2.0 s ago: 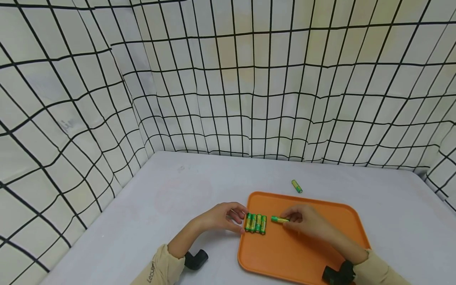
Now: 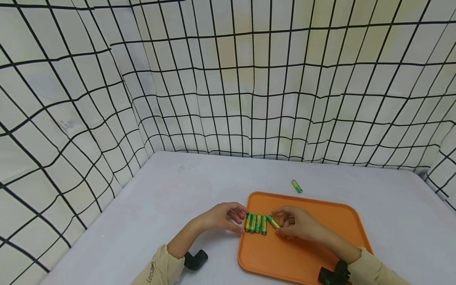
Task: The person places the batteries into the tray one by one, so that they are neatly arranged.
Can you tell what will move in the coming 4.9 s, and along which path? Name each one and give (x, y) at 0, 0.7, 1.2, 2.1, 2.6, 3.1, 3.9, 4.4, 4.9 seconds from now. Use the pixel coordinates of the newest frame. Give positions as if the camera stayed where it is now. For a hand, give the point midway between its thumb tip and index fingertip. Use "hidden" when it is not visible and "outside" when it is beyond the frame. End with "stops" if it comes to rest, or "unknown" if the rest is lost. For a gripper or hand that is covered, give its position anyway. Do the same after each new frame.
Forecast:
right hand: (264, 221) (259, 223) (257, 223) (258, 222) (264, 218) (274, 206) (283, 190) (287, 185) (286, 186)

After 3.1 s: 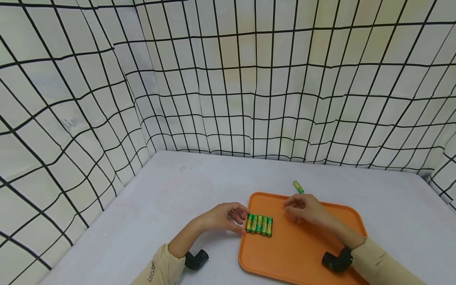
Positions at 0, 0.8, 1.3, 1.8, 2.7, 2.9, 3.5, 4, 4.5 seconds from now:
green and yellow battery: (299, 188) (299, 188) (299, 188) (296, 188) (297, 187) (296, 186) (296, 187) (291, 194) (288, 204)
right hand: (276, 207) (284, 191) (289, 185) (288, 187) (289, 188) (288, 188) (289, 190) (284, 197) (282, 208)

